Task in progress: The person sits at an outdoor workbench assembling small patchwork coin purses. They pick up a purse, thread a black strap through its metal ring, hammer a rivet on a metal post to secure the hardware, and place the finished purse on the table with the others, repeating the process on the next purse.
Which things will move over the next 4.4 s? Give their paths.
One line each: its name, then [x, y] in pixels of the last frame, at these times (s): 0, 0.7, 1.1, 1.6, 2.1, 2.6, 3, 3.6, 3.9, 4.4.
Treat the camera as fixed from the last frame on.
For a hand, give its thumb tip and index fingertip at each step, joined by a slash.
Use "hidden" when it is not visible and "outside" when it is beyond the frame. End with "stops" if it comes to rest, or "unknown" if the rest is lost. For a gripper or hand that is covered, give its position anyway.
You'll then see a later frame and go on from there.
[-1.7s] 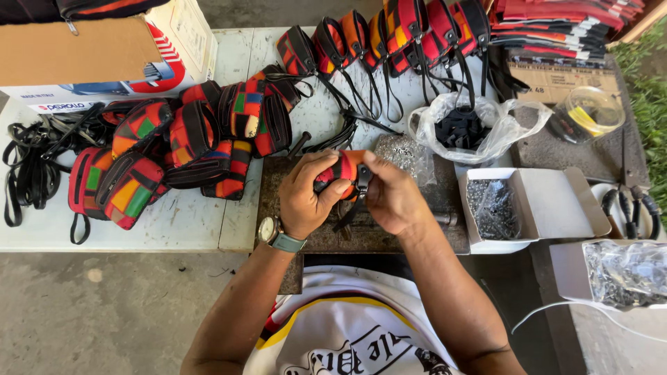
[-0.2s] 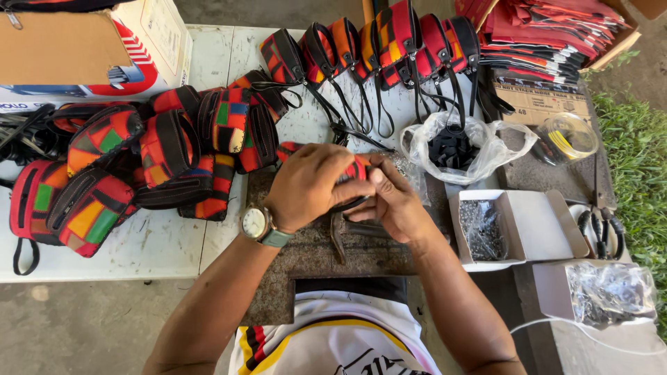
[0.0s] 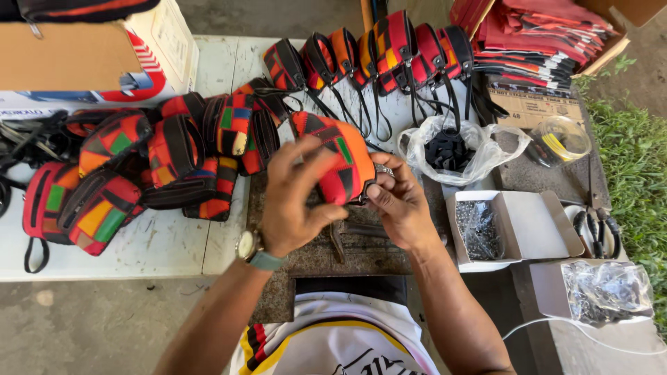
orange and red patchwork purse with strap: [336, 157] [362, 8] [360, 19] hidden hidden hidden [352, 59] stops
multicolored patchwork purse with cream patch: [227, 125] [227, 125] [227, 125] [227, 125] [231, 124] [250, 126] [326, 211] [295, 239] [299, 246] [298, 246]
left hand: [342, 201]/[321, 159] [341, 212]/[335, 197] [344, 211]/[339, 200] [310, 249]/[303, 236] [249, 154]/[241, 116] [222, 153]/[226, 126] [292, 202]/[298, 179] [298, 239]/[296, 221] [306, 231]/[299, 225] [303, 230]/[299, 223]
right hand: [370, 188]/[372, 157] [367, 30]/[373, 20] [369, 38]/[380, 14] [365, 179]/[365, 169] [356, 258]/[354, 244] [361, 234]/[360, 222] [348, 237]/[350, 229] [416, 185]/[416, 182] [390, 183]/[394, 177] [387, 140]/[379, 139]

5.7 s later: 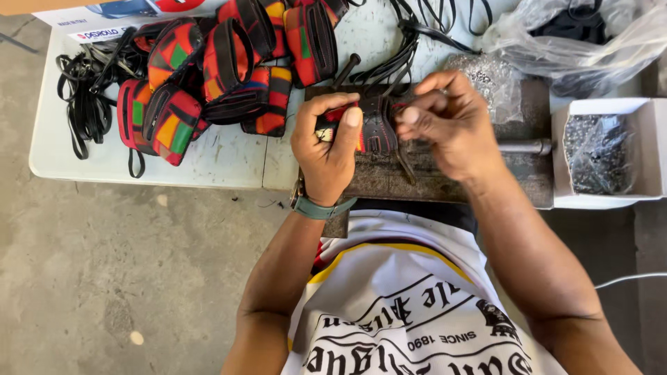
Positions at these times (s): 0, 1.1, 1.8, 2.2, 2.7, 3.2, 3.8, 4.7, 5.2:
multicolored patchwork purse with cream patch: [362, 126] [394, 137] [400, 141] [395, 142] [398, 142] [401, 141] [406, 141] [356, 158] [345, 152]
left hand: [356, 110]/[346, 100] [387, 111]/[380, 110] [392, 113]/[384, 113] [391, 118]/[378, 109] [382, 106]/[378, 102] [398, 117]/[385, 104] [416, 129]/[398, 109] [360, 161]/[356, 137] [347, 146]/[340, 131]
right hand: [415, 107]/[423, 88] [418, 126]/[431, 105] [419, 131]/[443, 113] [414, 134]/[441, 117] [423, 137]/[457, 117] [421, 141]/[452, 123] [436, 155]/[461, 125] [419, 137]/[423, 123] [480, 74]/[483, 73]

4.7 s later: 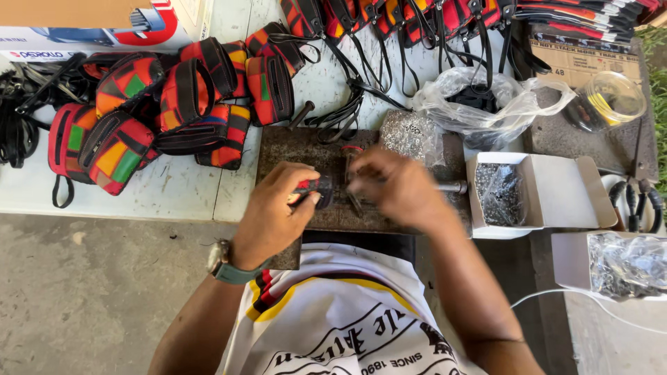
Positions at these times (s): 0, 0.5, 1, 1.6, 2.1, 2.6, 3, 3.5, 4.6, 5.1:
multicolored patchwork purse with cream patch: [312, 193] [302, 187] [324, 179] [341, 169] [351, 177] [335, 171] [350, 165] [373, 109] [416, 96] [416, 96]
black wrist strap with metal ring: hidden hidden hidden hidden hidden hidden hidden hidden [351, 99] [332, 85]
left hand: [315, 195]/[312, 174] [304, 182]/[297, 168] [325, 178]/[318, 161] [345, 169]/[332, 149] [353, 176]/[337, 152] [348, 192]/[338, 177] [354, 196]/[330, 151] [341, 120]/[340, 99] [347, 98]/[334, 103] [322, 96]/[309, 94]
right hand: [366, 178]/[369, 166] [412, 130]/[414, 130] [416, 128]/[418, 129] [378, 164]/[373, 159] [373, 175]/[391, 154] [359, 195]/[373, 169] [367, 193]/[382, 173] [394, 143]/[408, 116] [435, 137]/[443, 131] [426, 150]/[433, 146]

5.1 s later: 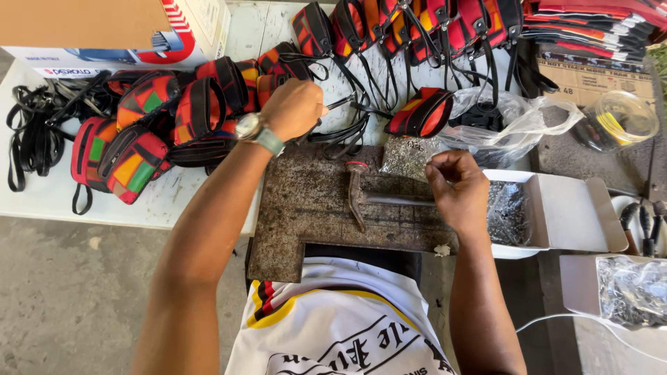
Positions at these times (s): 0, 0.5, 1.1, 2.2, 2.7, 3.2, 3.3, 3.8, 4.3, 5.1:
black wrist strap with metal ring: [338, 103] [362, 165] [336, 211] [352, 211] [347, 218] [344, 224] [343, 222] [353, 225] [366, 207] [346, 216]
small black leather tab: hidden hidden hidden [384, 177] [363, 189] [367, 192] [371, 194] [371, 186] [389, 210] [397, 224]
left hand: [328, 113]/[315, 111] [355, 179]/[353, 171] [353, 179]/[356, 178] [359, 177]/[360, 171] [352, 181]/[355, 176] [352, 186]/[357, 180] [350, 185]/[360, 179] [355, 192]/[360, 187] [361, 211]/[369, 199] [367, 229]/[368, 213]
right hand: [429, 167]/[436, 163] [382, 156]/[380, 147] [462, 116]/[482, 111] [381, 181]/[391, 170] [369, 194]/[375, 187] [371, 202]/[376, 194] [373, 204]/[377, 195] [376, 199]/[379, 191] [377, 213]/[386, 210] [378, 224]/[384, 222]

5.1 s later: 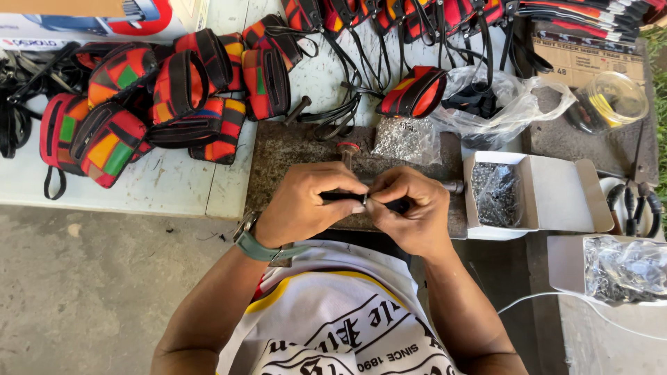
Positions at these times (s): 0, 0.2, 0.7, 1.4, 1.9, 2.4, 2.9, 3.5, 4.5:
multicolored patchwork purse with cream patch: [413, 93] [413, 93] [413, 93] [413, 93] [413, 93] [412, 82] [405, 91] [357, 129] [345, 150]
black wrist strap with metal ring: [338, 196] [332, 191] [342, 191] [395, 189] [394, 210] [447, 225] [421, 218] [387, 211] [376, 246]
small black leather tab: [390, 203] [377, 194] [378, 191] [412, 193] [455, 172] [452, 175] [430, 170] [380, 169] [351, 196]
left hand: [359, 208]/[360, 192] [357, 199]/[358, 183] [359, 199]/[361, 182] [401, 204]/[411, 181] [419, 118]/[409, 118] [403, 122]/[396, 127] [378, 114]/[371, 114] [348, 140]/[339, 154] [342, 181]/[331, 196]
right hand: [370, 203]/[377, 201] [376, 205]/[378, 195] [377, 203]/[388, 186] [416, 201]/[426, 195] [459, 178]/[469, 165] [469, 169]/[469, 158] [448, 163]/[449, 161] [391, 160]/[391, 154] [356, 191]/[365, 190]

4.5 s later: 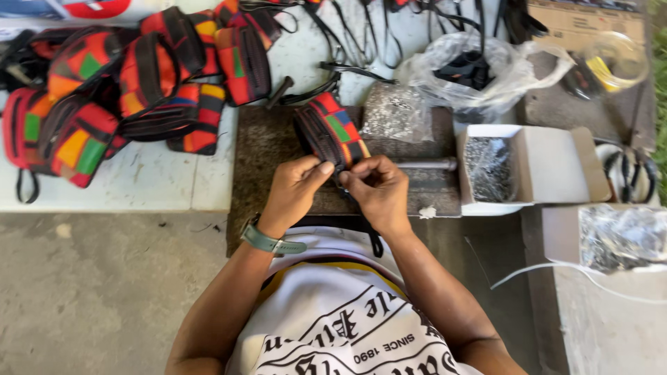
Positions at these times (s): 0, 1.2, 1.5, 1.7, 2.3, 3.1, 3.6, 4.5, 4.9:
multicolored patchwork purse with cream patch: [330, 132] [337, 109] [355, 107] [372, 103] [351, 99] [351, 152] [344, 157] [351, 143] [360, 147]
black wrist strap with metal ring: [370, 229] [347, 196] [360, 194] [372, 192] [394, 187] [378, 233] [284, 181] [403, 79] [351, 92]
small black leather tab: [342, 179] [332, 146] [350, 149] [366, 153] [380, 155] [346, 159] [337, 166] [350, 132] [360, 129]
left hand: [331, 164]/[320, 181] [330, 128]/[337, 121] [346, 134]/[353, 129] [364, 141]/[362, 144] [374, 152]/[374, 140] [330, 146]/[335, 154] [328, 138]/[336, 137] [340, 154]/[351, 131] [350, 147]/[355, 140]
right hand: [346, 174]/[356, 172] [494, 156]/[496, 151] [478, 150]/[476, 147] [404, 158]/[411, 150] [384, 155]/[412, 134] [385, 176]/[390, 130] [360, 143]/[369, 130] [363, 111]/[362, 94] [385, 120]/[397, 92]

